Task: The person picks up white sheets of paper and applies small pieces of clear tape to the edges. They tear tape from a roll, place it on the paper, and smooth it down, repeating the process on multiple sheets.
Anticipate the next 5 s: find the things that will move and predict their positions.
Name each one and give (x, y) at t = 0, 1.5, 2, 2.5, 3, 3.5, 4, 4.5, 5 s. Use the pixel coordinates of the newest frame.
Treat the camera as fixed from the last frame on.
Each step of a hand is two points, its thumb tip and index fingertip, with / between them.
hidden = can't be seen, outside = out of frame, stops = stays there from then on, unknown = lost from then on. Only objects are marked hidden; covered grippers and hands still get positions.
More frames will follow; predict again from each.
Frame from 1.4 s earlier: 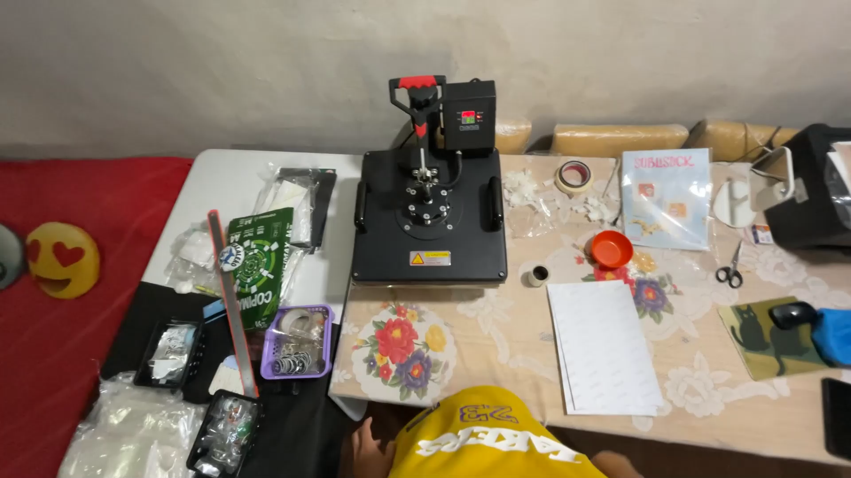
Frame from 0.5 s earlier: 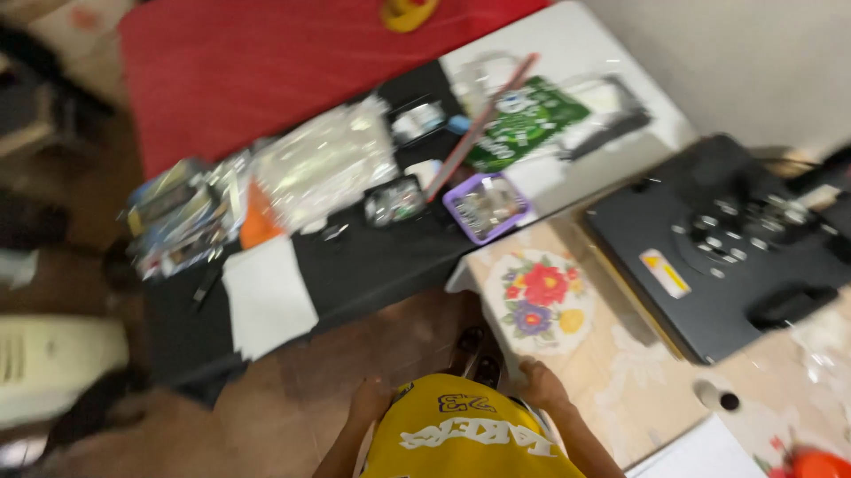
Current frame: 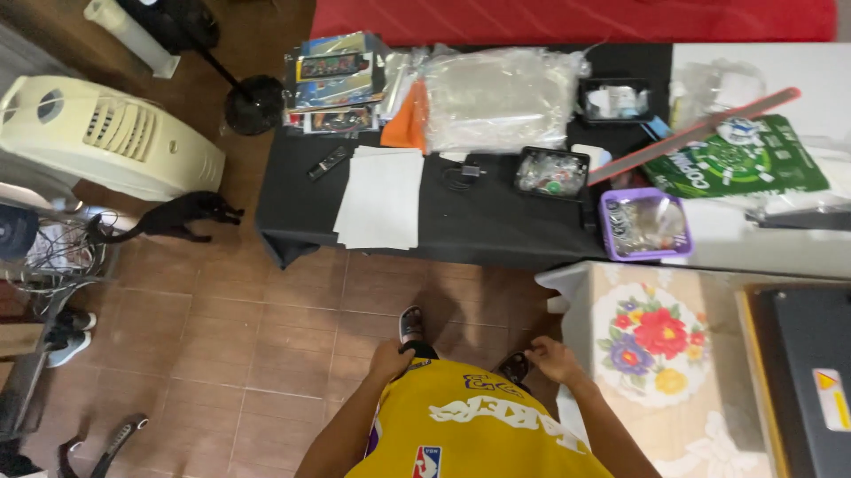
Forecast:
white sheet with faint Chevrolet lettering: (382, 198) (385, 198) (362, 189) (295, 219) (322, 179) (340, 143) (349, 139) (412, 152) (604, 244)
left hand: (420, 352)/(406, 349) (350, 253)/(342, 251) (337, 226)/(342, 243) (313, 208)/(336, 212) (306, 189)/(317, 179) (295, 174)/(290, 152) (325, 205)/(322, 175) (373, 201)/(377, 160) (540, 271)/(574, 236)
right hand: (521, 351)/(530, 342) (401, 234)/(416, 238) (372, 222)/(379, 220) (294, 257)/(283, 253) (361, 210)/(362, 205) (400, 206)/(404, 198) (393, 200)/(402, 193) (469, 232)/(476, 233) (614, 380)/(620, 380)

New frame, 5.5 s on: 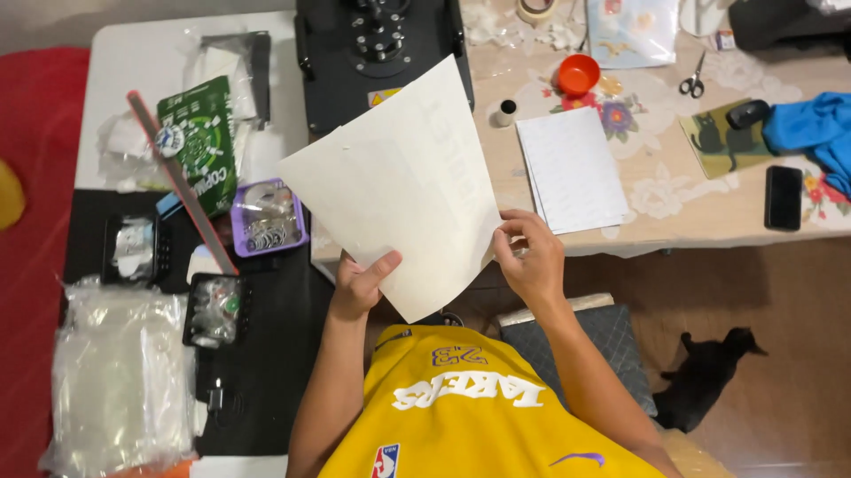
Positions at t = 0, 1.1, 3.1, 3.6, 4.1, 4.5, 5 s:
white sheet with faint Chevrolet lettering: (399, 189) (536, 90) (546, 130) (551, 173) (603, 179) (619, 169) (624, 129)
left hand: (390, 250)/(375, 211) (527, 118)/(533, 113) (537, 171)/(519, 146) (537, 186)/(516, 180) (579, 192)/(560, 175) (592, 187)/(586, 167) (584, 136)/(589, 117)
right hand: (498, 232)/(500, 230) (607, 174)/(610, 169) unknown

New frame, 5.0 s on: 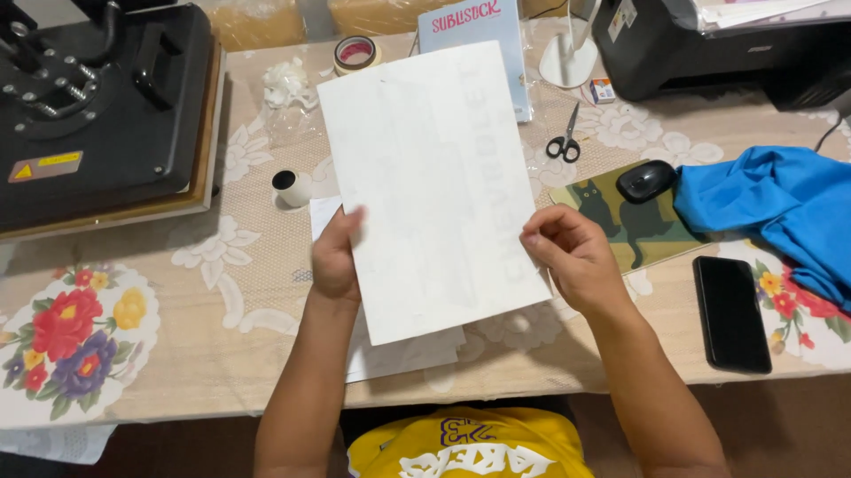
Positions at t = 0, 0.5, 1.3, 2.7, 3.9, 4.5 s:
white sheet with faint Chevrolet lettering: (432, 194) (424, 116) (439, 158) (435, 166) (480, 195) (480, 182)
left hand: (357, 207)/(372, 176) (462, 229)/(451, 198) (465, 239)/(450, 209) (437, 232)/(436, 194) (450, 245)/(452, 202) (443, 241)/(439, 193)
right hand: (529, 235)/(528, 224) (480, 201)/(480, 185) (486, 239)/(488, 245) (497, 241)/(478, 255) (481, 261)/(480, 274) (470, 253)/(471, 266)

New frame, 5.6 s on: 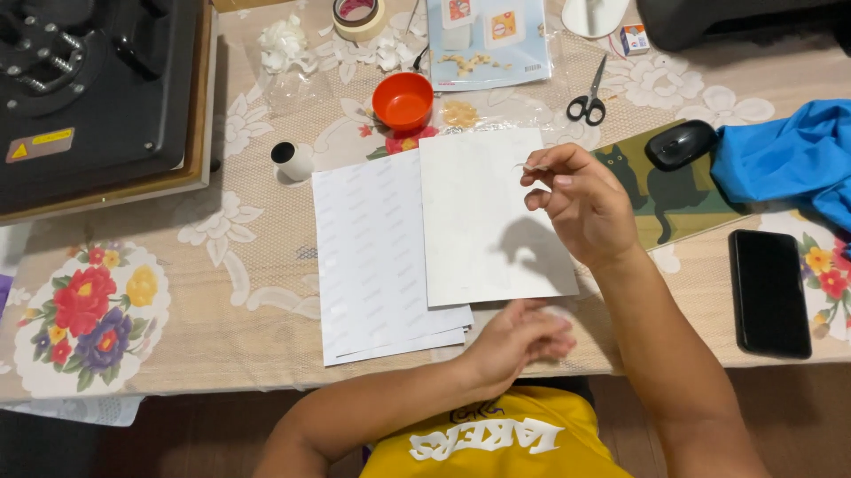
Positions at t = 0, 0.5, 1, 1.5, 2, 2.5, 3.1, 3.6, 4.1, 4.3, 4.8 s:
small white strip of tape backing paper: hidden hidden hidden hidden hidden (402, 54) (384, 21) (466, 100) (509, 210) (514, 212) (513, 222)
tiny piece of clear tape: (524, 166) (486, 193) (459, 221) (462, 219) (464, 219) (465, 219) (467, 217) (516, 158) hidden hidden hidden
left hand: (564, 322)/(555, 312) (387, 62)/(391, 66) (375, 52)/(366, 44) (329, 58)/(338, 39) (403, 41)/(404, 41) (397, 62)/(401, 57) (385, 9)/(390, 16) (464, 113)/(467, 81) (496, 210)/(486, 206) (499, 216)/(491, 219) (493, 229)/(496, 229)
right hand: (559, 186)/(546, 168) (488, 215)/(492, 200) (462, 238)/(467, 230) (465, 241)/(468, 230) (467, 236)/(473, 229) (469, 235)/(476, 228) (469, 233)/(476, 228) (518, 188)/(538, 164) (499, 222)/(535, 219) (505, 222)/(537, 225) (503, 224)/(528, 234)

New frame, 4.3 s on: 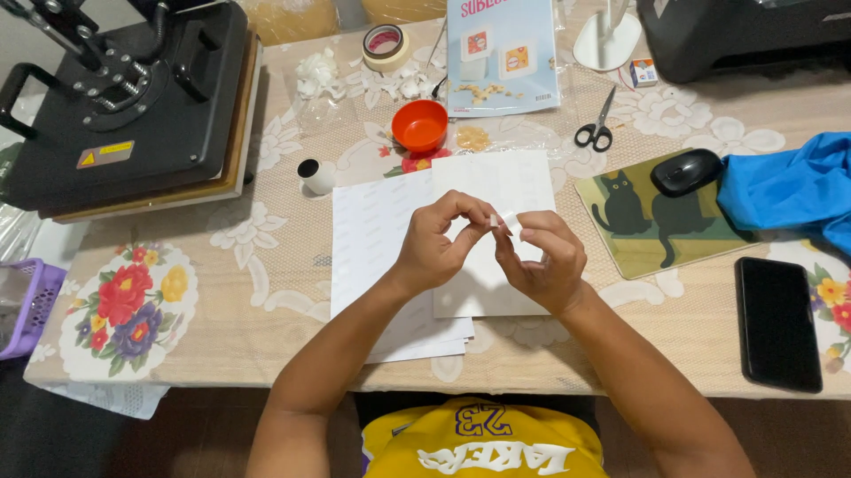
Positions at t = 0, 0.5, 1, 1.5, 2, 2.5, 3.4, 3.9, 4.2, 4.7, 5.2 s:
small white strip of tape backing paper: (505, 222) (504, 231) (495, 229) stops
left hand: (492, 225)/(484, 227) (486, 237)/(489, 237) (481, 234)/(485, 231) (476, 235)/(479, 233) (478, 239)/(482, 238) (478, 239)/(482, 237) (484, 249)/(483, 240) (473, 235)/(477, 237) (474, 237)/(476, 242) stops
right hand: (498, 232)/(525, 233) (495, 233)/(516, 242) (490, 237)/(510, 245) (498, 233)/(518, 222) (489, 233)/(513, 224) (490, 234)/(515, 225) (482, 237)/(510, 229) (480, 235)/(502, 231) (474, 240)/(495, 238) (478, 237)/(498, 235) (482, 240)/(508, 207)

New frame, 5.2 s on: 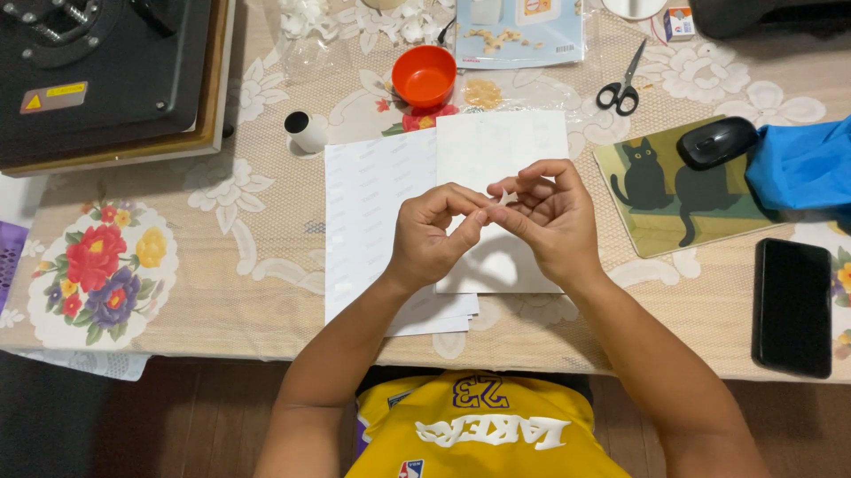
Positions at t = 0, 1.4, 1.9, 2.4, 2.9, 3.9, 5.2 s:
left hand: (486, 214)/(485, 219) (486, 209)/(449, 190) (487, 210)/(451, 188) (487, 213)/(462, 180) (496, 209)/(497, 211) stops
right hand: (495, 212)/(525, 176) (504, 199)/(526, 185) (484, 215)/(495, 200) (516, 185)/(504, 202) (514, 185)/(503, 206) (537, 176)/(501, 195) (501, 194)/(504, 209)

